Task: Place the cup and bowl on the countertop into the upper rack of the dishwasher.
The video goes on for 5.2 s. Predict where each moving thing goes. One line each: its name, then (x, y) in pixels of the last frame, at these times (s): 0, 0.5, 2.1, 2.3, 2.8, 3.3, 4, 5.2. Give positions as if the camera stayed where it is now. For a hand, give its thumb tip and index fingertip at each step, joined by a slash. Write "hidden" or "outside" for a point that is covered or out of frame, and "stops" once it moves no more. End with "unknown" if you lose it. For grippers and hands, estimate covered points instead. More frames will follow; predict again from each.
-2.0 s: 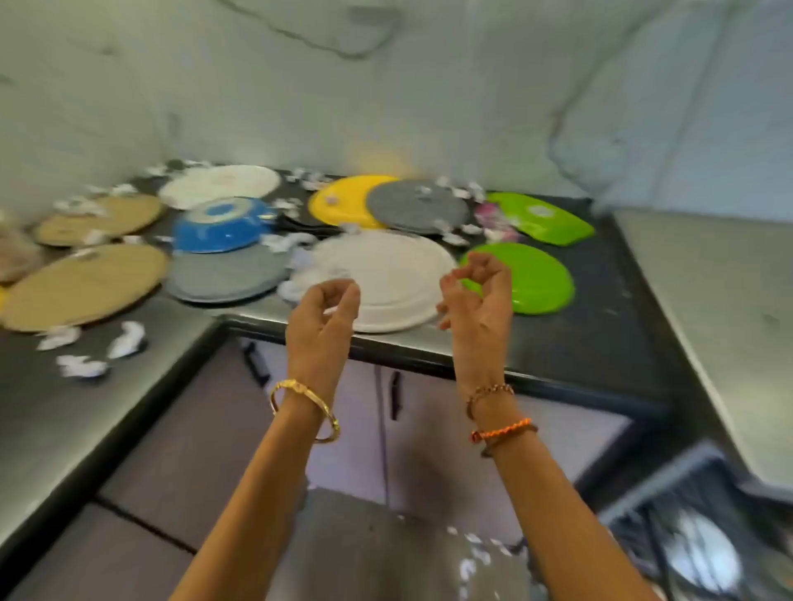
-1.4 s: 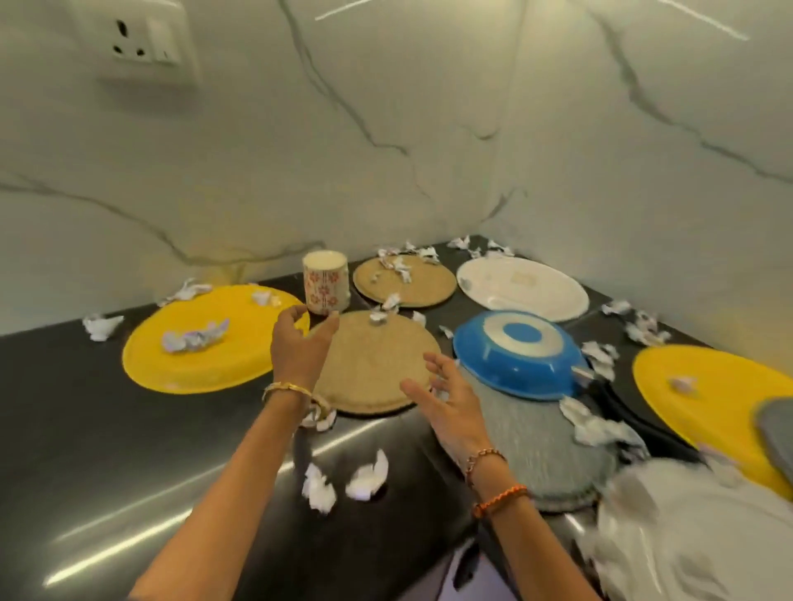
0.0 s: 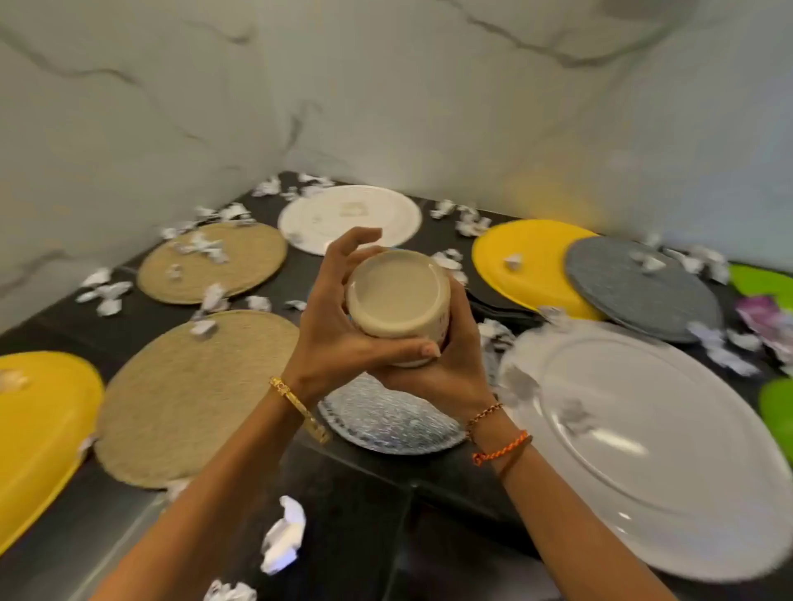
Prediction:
cream mug with red flowers: (398, 304) outside outside outside outside outside stops
left hand: (435, 333)/(377, 231) outside outside outside outside outside outside outside
right hand: (373, 374)/(404, 274) outside outside outside outside outside outside outside

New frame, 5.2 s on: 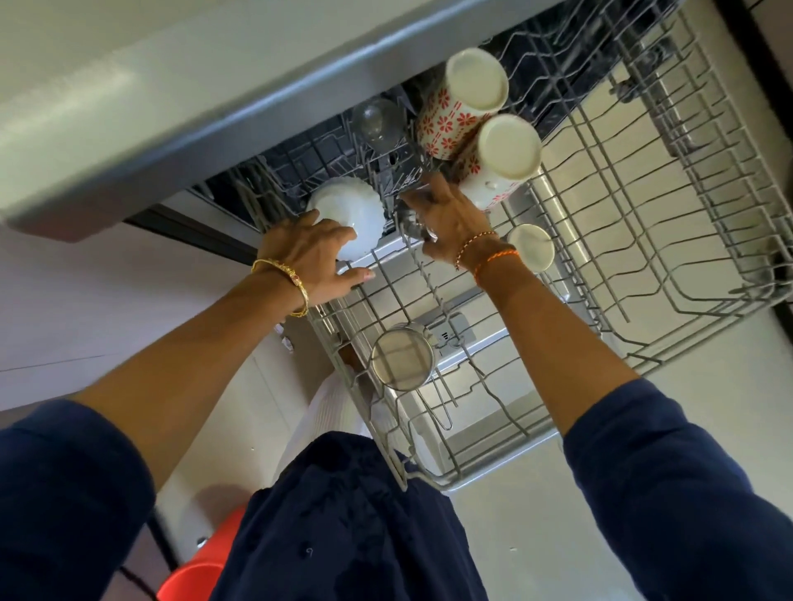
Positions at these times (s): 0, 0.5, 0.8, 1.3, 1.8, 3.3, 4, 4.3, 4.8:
small clear glass: (378, 124) (378, 124) (378, 124) (340, 131) (360, 131) (395, 175) (400, 171) stops
left hand: (371, 266)/(354, 227) (372, 268)/(355, 225) (376, 265)/(361, 223) (385, 255)/(366, 217) (380, 254)/(365, 213) (378, 253)/(358, 226) (367, 261)/(351, 206) (366, 256)/(344, 191) (339, 240)/(353, 179)

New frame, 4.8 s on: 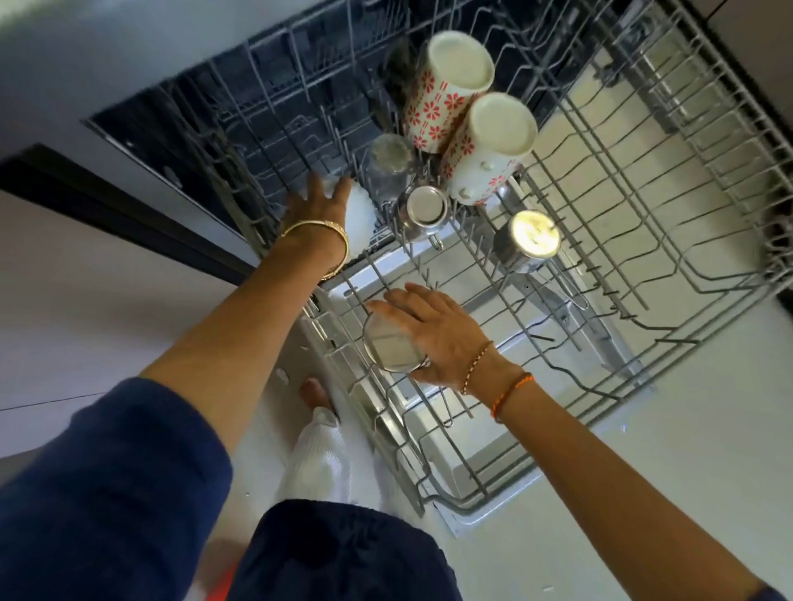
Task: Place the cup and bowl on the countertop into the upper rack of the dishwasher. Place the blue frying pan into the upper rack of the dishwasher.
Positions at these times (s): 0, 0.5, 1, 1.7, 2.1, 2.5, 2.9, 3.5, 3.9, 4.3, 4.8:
left hand: (328, 243)/(339, 177) (376, 245)/(361, 185) unknown
right hand: (405, 373)/(370, 294) (431, 386)/(378, 303) unknown

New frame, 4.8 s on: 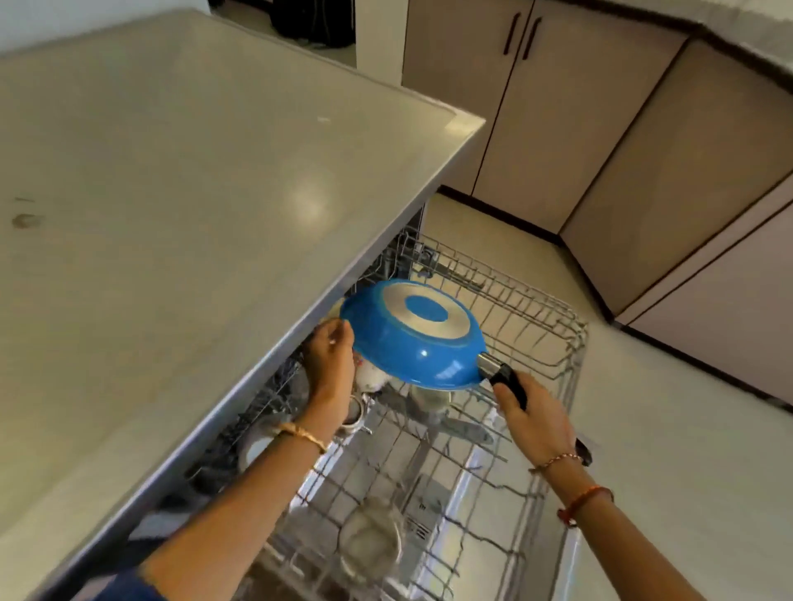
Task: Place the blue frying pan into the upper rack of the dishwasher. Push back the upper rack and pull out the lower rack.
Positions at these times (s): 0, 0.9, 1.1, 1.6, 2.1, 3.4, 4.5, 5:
blue frying pan: (414, 332) (385, 293) stops
upper dishwasher rack: (409, 415) (409, 415) (409, 415) (409, 415) (409, 415) (402, 392) (333, 353) (275, 305)
left hand: (343, 324)/(358, 329) (387, 342)/(333, 298) (385, 343)/(328, 305) (380, 344)/(331, 309) (459, 435)/(415, 388) (529, 469)/(534, 501) (433, 403)/(408, 411) (340, 339)/(296, 345)
right hand: (499, 380)/(502, 376) (449, 314)/(450, 306) (441, 316)/(446, 307) (451, 370)/(458, 335) (504, 455)/(518, 479) (549, 444)/(537, 431) (450, 386)/(439, 385) (361, 338)/(348, 320)

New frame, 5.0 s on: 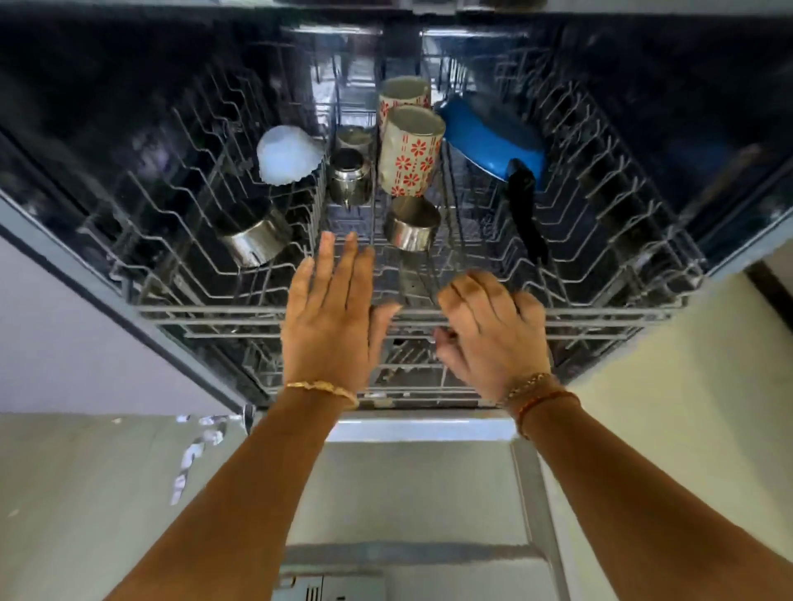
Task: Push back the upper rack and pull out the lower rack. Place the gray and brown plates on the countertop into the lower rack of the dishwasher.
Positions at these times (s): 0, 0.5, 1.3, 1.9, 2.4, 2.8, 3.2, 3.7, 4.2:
upper dishwasher rack: (403, 211) (403, 187) (395, 233) stops
lower dishwasher rack: (403, 372) (403, 372) (403, 372) (399, 354) (402, 456) (400, 561) (404, 544) stops
left hand: (394, 281)/(354, 246) (408, 244)/(376, 224) (340, 395)/(342, 347) (359, 432)/(362, 393) outside outside outside unknown
right hand: (438, 325)/(443, 283) (440, 283)/(451, 248) (418, 407)/(460, 367) (413, 437)/(414, 397) outside outside outside unknown

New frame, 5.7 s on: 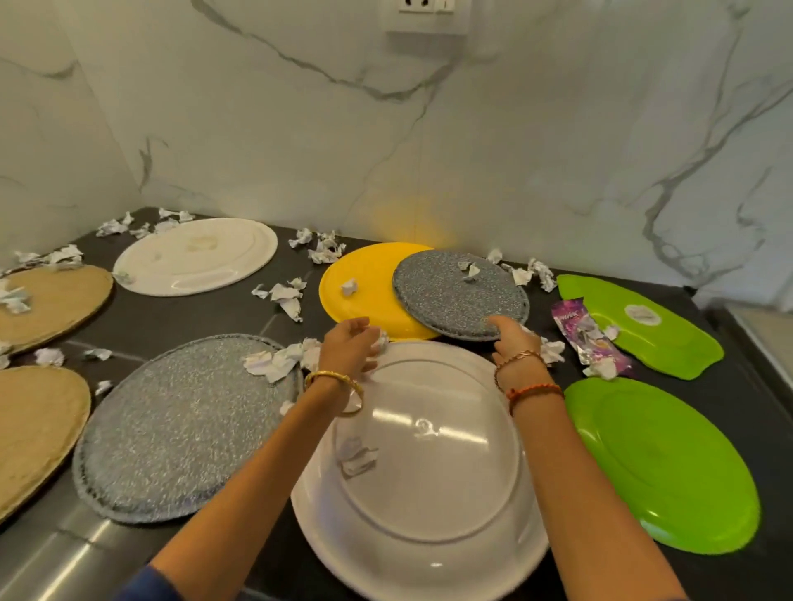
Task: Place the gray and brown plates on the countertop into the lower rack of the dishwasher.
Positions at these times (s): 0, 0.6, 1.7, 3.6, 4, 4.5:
gray speckled plate: (460, 294) (458, 267) (79, 279) (448, 235) hidden hidden
gray speckled plate: (186, 425) (186, 425) (201, 423) outside hidden hidden
left hand: (375, 327)/(368, 322) (400, 284)/(404, 285) (40, 314)/(8, 325) (344, 205)/(364, 221) outside unknown
right hand: (484, 318)/(493, 325) (482, 315)/(487, 316) (264, 332)/(274, 333) outside unknown

